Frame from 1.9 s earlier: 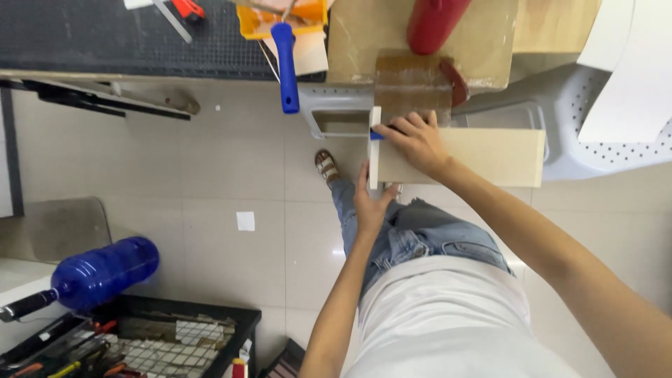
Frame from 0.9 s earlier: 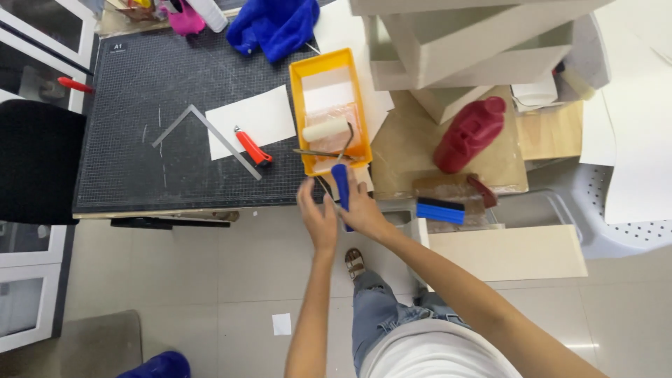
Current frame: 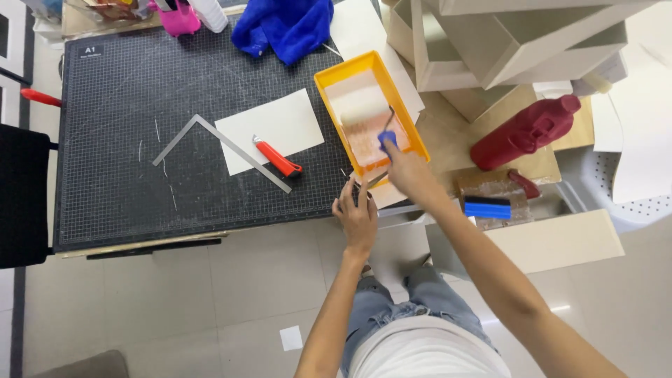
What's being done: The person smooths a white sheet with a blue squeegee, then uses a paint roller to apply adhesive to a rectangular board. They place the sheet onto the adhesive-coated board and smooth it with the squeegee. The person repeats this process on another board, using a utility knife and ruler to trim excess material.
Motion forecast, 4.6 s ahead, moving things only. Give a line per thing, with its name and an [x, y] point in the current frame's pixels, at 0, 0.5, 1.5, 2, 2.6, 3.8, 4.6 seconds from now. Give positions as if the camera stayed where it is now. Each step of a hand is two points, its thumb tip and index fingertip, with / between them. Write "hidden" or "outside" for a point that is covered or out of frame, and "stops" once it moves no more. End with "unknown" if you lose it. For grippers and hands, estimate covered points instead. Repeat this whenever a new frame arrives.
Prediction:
paint roller with blue handle: [384, 131] [422, 131] [469, 212] [470, 208] [459, 215] [598, 258] [594, 240]
rectangular board box with white end panel: [541, 242] [541, 242] [531, 237] [499, 243] [480, 252] [443, 242] [445, 244]
left hand: [370, 199]/[367, 183] [442, 301]/[436, 296] [569, 250]/[580, 246] [541, 262]/[558, 261] [518, 271]/[528, 269] [499, 255]/[496, 250] [498, 259]/[496, 251]
right hand: [396, 169]/[387, 149] [439, 164]/[436, 140] [519, 237]/[508, 214] [515, 230]/[504, 215] [510, 227]/[496, 211] outside/[625, 263] [667, 248]/[631, 244]

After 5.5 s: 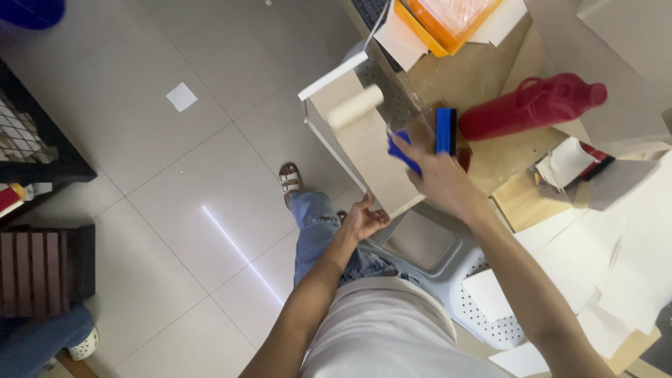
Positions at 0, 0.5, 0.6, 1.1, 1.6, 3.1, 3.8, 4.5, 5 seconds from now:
paint roller with blue handle: [383, 126] [382, 142] [353, 107] [347, 116] [378, 158] [446, 229] [372, 126] [408, 205] [437, 245]
left hand: [369, 188]/[375, 190] [372, 190]/[374, 192] [371, 190]/[373, 193] [373, 192]/[368, 198] [369, 187]/[361, 195] [369, 187]/[362, 192] [372, 186]/[366, 192] [370, 192]/[372, 195] [323, 130]/[298, 80]
right hand: [409, 178]/[392, 146] [413, 192]/[393, 159] [386, 164]/[366, 129] [379, 174]/[359, 141] [408, 209]/[392, 174] [476, 280]/[463, 252] [394, 172]/[380, 143] [429, 254]/[419, 221] [464, 294]/[456, 261]

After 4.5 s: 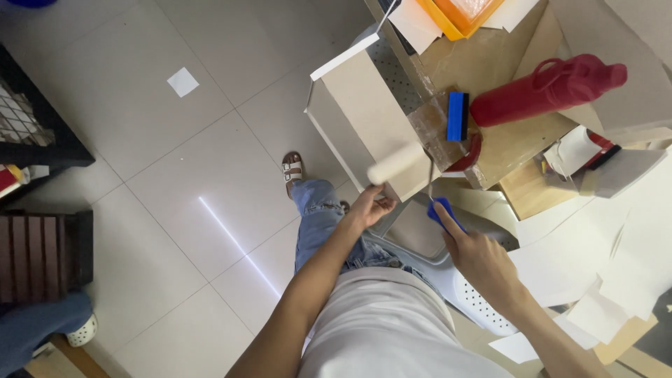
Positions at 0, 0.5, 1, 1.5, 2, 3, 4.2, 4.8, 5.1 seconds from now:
paint roller with blue handle: [425, 187] [449, 228] [466, 227] [437, 172] [423, 156] [424, 151] [473, 247] [469, 240] [504, 276]
rectangular board box with white end panel: [365, 124] [375, 121] [418, 176] [414, 186] [412, 183] [411, 182] [418, 177] stops
left hand: [381, 178]/[382, 181] [337, 112]/[313, 61] [386, 177]/[369, 133] [361, 144]/[366, 132] stops
right hand: [446, 235]/[436, 203] [479, 276]/[470, 244] [507, 280]/[496, 248] [471, 213]/[457, 189] [451, 197]/[443, 170] [455, 184]/[442, 165] [514, 300]/[504, 267] [510, 283]/[501, 251] [542, 341]/[539, 308]

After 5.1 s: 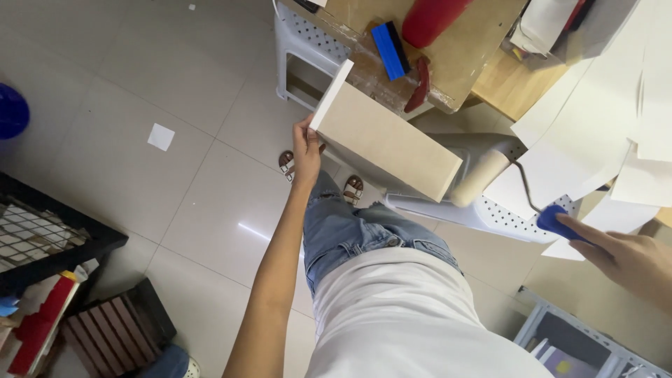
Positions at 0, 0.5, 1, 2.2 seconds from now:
paint roller with blue handle: [520, 194] [367, 123] [495, 207] outside
rectangular board box with white end panel: [383, 139] [385, 154] [392, 141] [401, 127]
left hand: [310, 131]/[314, 120] [314, 133]/[318, 125] [311, 129]/[315, 120] [309, 139]/[311, 136]
right hand: [575, 250]/[561, 216] [412, 159]/[396, 131] [538, 255]/[528, 224] [496, 168]/[492, 167]

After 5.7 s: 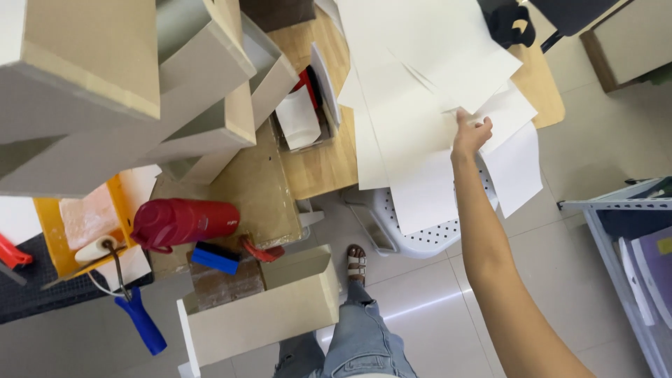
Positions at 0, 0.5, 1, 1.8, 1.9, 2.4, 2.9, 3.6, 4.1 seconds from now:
long white sheet: [430, 121] [484, 83] [425, 269] [371, 335] [362, 326] [331, 327] [287, 329] [252, 327] [251, 327]
right hand: [456, 112]/[483, 117] [548, 122]/[543, 121] [392, 353]/[391, 344] [389, 309]/[379, 272] [390, 305]/[386, 291] [383, 279]/[384, 282] [324, 275]/[326, 274] [290, 273]/[291, 269] [286, 273]/[288, 269]

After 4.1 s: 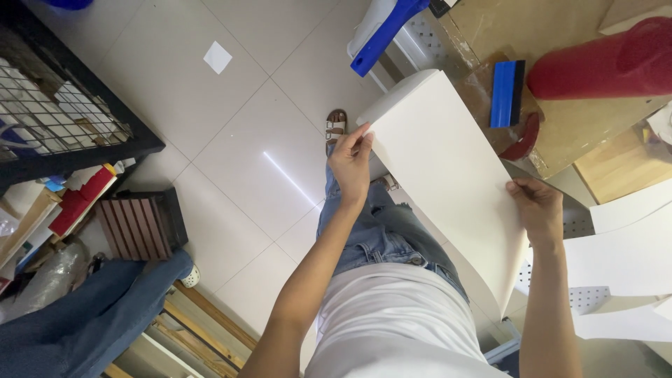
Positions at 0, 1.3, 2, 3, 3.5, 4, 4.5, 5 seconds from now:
long white sheet: [452, 178] [426, 141] [429, 140] [431, 141] [435, 157] [451, 155] [467, 177] [472, 176]
left hand: [370, 135]/[367, 125] [374, 130]/[371, 118] [383, 139]/[383, 124] [384, 142]/[384, 129] [386, 141]/[385, 132] [386, 140]/[383, 135] [420, 114]/[416, 106] [436, 102]/[429, 92]
right hand: [509, 184]/[511, 183] [444, 84]/[451, 85] [446, 88]/[454, 95] [448, 85]/[456, 91] [457, 90]/[466, 102] [437, 107]/[441, 106] [434, 113]/[436, 112] [440, 111]/[440, 111]

